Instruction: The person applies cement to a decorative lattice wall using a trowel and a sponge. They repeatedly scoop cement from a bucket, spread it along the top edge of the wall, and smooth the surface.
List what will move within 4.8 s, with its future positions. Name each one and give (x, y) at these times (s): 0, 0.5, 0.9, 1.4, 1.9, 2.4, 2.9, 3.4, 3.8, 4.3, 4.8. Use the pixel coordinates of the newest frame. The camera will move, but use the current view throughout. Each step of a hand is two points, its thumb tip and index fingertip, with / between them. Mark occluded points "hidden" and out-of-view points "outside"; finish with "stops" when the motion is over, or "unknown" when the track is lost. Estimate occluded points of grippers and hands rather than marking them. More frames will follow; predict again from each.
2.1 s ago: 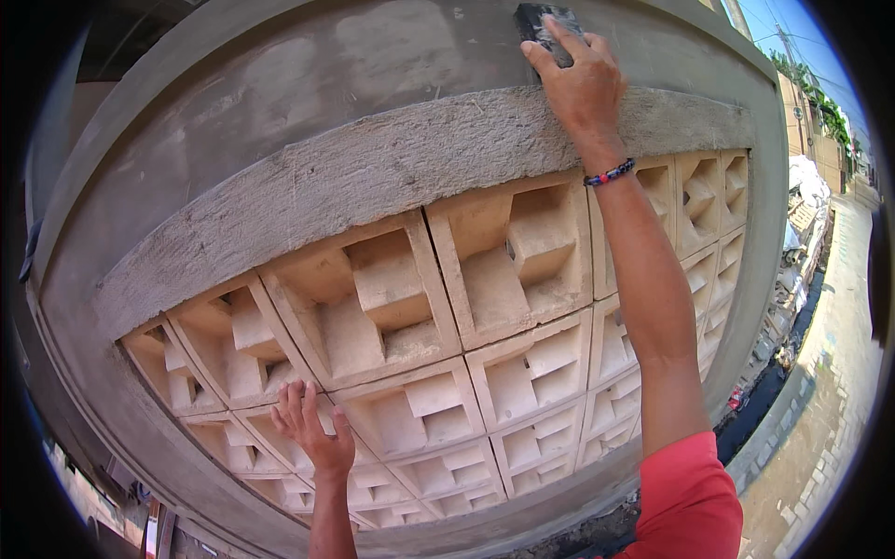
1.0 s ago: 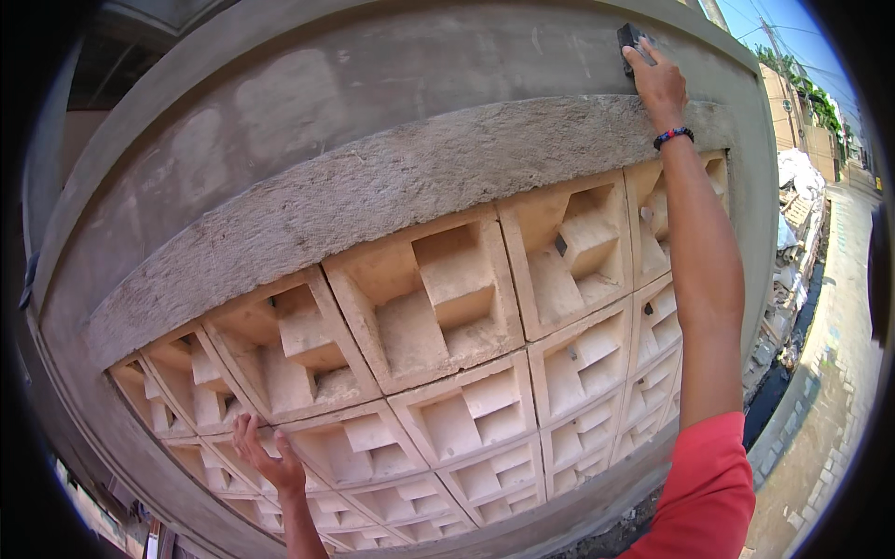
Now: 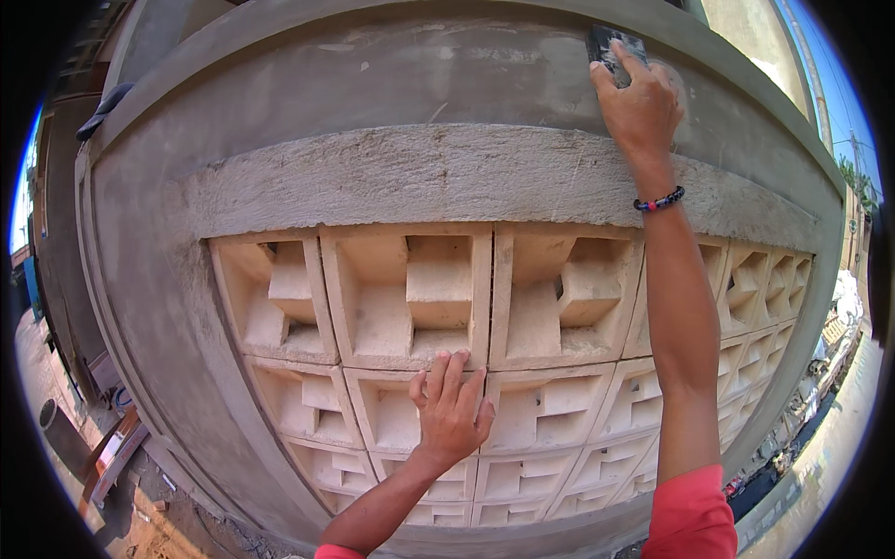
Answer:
black rectangular sponge: (617, 53) (632, 61) (626, 64) (629, 56) (681, 38) outside outside outside outside outside outside
left hand: (481, 400)/(478, 373) (348, 370)/(333, 333) (271, 200)/(256, 160) (310, 136)/(279, 101) (314, 139)/(287, 105) (305, 145)/(281, 114) (309, 145)/(285, 113) (325, 140)/(299, 105) (321, 138)/(296, 104) (321, 147)/(288, 117) (310, 144)/(281, 116)
right hand: (599, 70)/(616, 45) (609, 66)/(627, 50) (606, 70)/(626, 52) (608, 66)/(628, 43) (671, 44)/(696, 32) outside outside outside outside outside outside

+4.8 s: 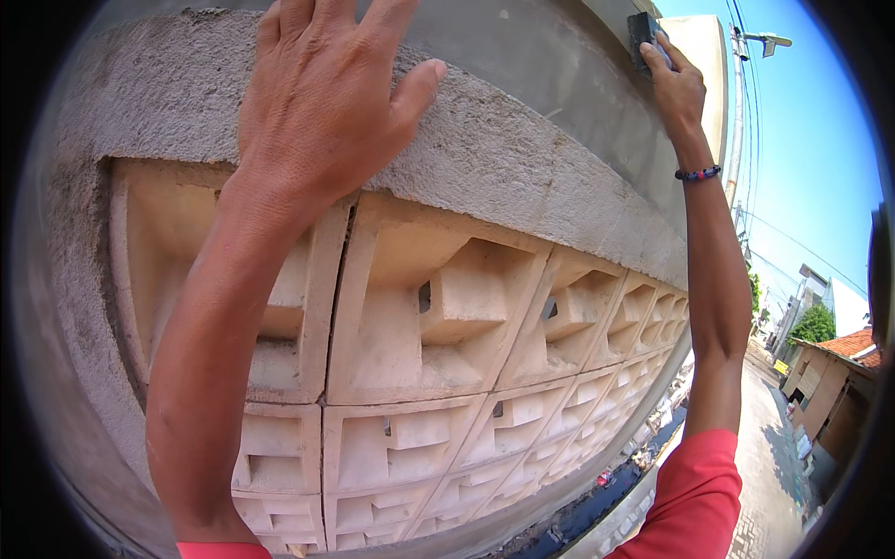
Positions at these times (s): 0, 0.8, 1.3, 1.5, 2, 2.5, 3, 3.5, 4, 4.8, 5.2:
black rectangular sponge: (646, 41) outside (665, 37) (635, 24) (711, 137) (702, 164) (692, 191) (674, 143) (646, 96) (582, 38) (649, 99)
left hand: (408, 61)/outside (422, 66)/(398, 11) (426, 64)/(405, 11) (421, 65)/(399, 15) (404, 52)/(372, 14) (358, 43)/(330, 13) (361, 39)/(334, 13) (376, 49)/(343, 18) (402, 61)/(365, 22) (392, 58)/(357, 21) (418, 61)/(376, 22)
right hand: (644, 47)/(661, 39) (594, 3)/outside (665, 41)/(677, 40) (637, 23)/(653, 17) (710, 129)/(716, 129) (637, 34)/(642, 25) (690, 197)/(701, 185) (662, 149)/(675, 136) (628, 101)/(647, 88) (556, 48)/(580, 32) (628, 102)/(648, 94)

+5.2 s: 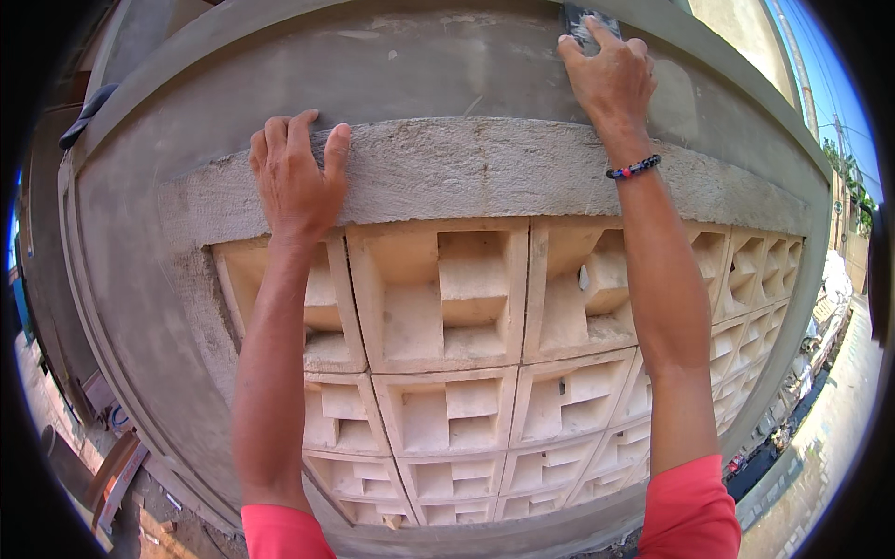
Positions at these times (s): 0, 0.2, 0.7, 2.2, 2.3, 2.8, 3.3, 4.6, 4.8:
black rectangular sponge: (590, 28) (517, 27) (456, 21) (709, 89) (707, 86) (674, 58) (578, 23) (501, 9) (435, 13)
left hand: (343, 129)/(312, 114) (329, 135)/(300, 120) (331, 131)/(303, 115) (322, 129)/(296, 117) (324, 128)/(297, 116) (334, 127)/(302, 113) (344, 132)/(309, 115) (288, 144)/(279, 121) (285, 145)/(276, 124)
right hand: (568, 44)/(591, 23) (507, 45)/(526, 17) (443, 42)/(461, 14) (700, 89)/(714, 77) (699, 88)/(712, 74) (662, 63)/(679, 47) (556, 36)/(577, 13) (468, 25)/outside (408, 31)/(439, 2)

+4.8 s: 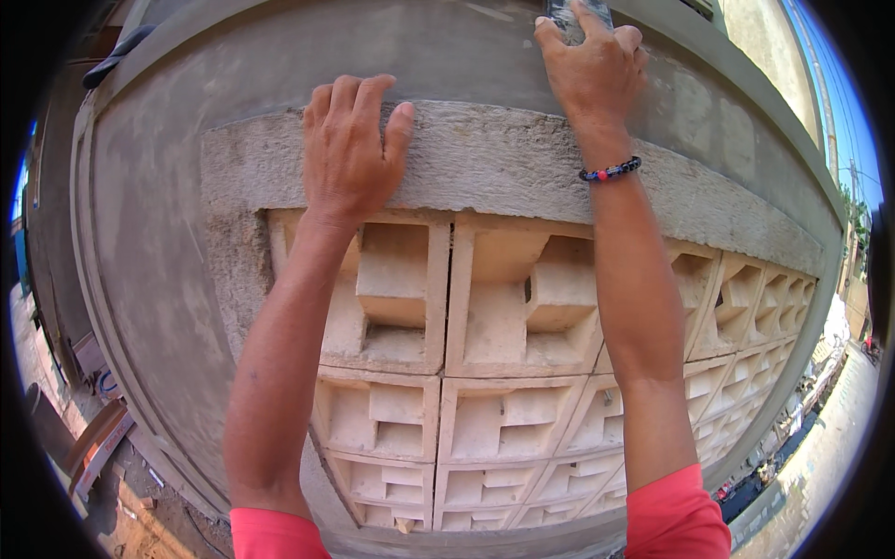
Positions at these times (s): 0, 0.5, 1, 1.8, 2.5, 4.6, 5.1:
black rectangular sponge: (578, 17) (443, 1) (727, 104) (601, 1) outside (703, 533) outside
left hand: (400, 105)/(387, 80) (371, 101)/(373, 68) (371, 101)/(375, 71) (378, 100)/(382, 76) (374, 109)/(374, 89) unknown
right hand: (550, 25)/(580, 8) (419, 12)/outside (714, 102)/(735, 94) (589, 16)/outside outside (721, 532)/(709, 528) outside

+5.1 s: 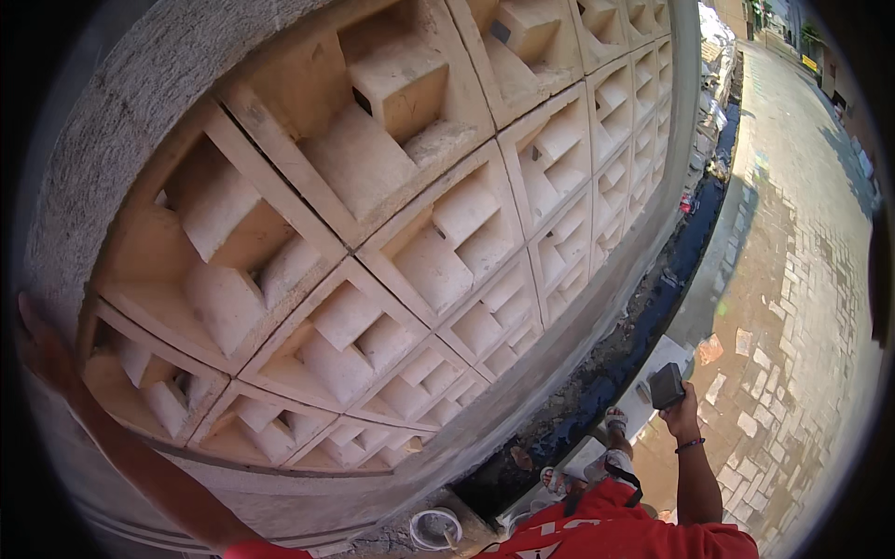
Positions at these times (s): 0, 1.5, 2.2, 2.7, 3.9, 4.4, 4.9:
black rectangular sponge: (666, 386) (591, 332) (560, 389) (589, 425) (524, 512) (528, 490) (676, 408)
left hand: (37, 285)/(31, 277) (286, 467)/(242, 433) (636, 538)/(641, 537) (633, 552)/(633, 549) (682, 558)/(686, 554) outside outside
right hand: (685, 380)/(669, 382) (601, 320)/(592, 326) (575, 388)/(542, 379) (592, 421)/(576, 421) (521, 515)/(520, 508) (531, 493)/(523, 480) (672, 409)/(673, 402)

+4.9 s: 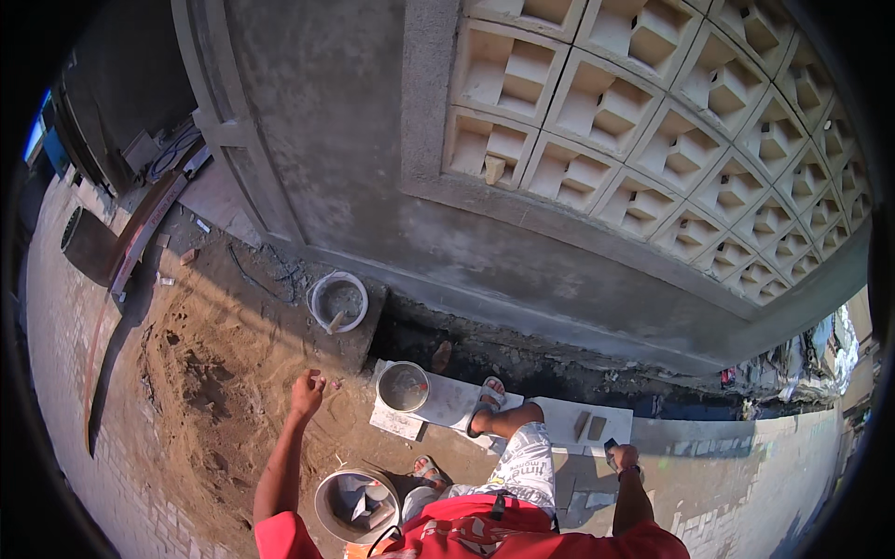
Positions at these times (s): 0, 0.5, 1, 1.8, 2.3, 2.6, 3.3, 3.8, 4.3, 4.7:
black rectangular sponge: (613, 451) (744, 322) hidden hidden hidden hidden hidden hidden hidden hidden
left hand: (322, 379)/(317, 375) (444, 40)/(427, 6) outside unknown
right hand: (611, 447)/(614, 445) (641, 443)/(642, 446) unknown

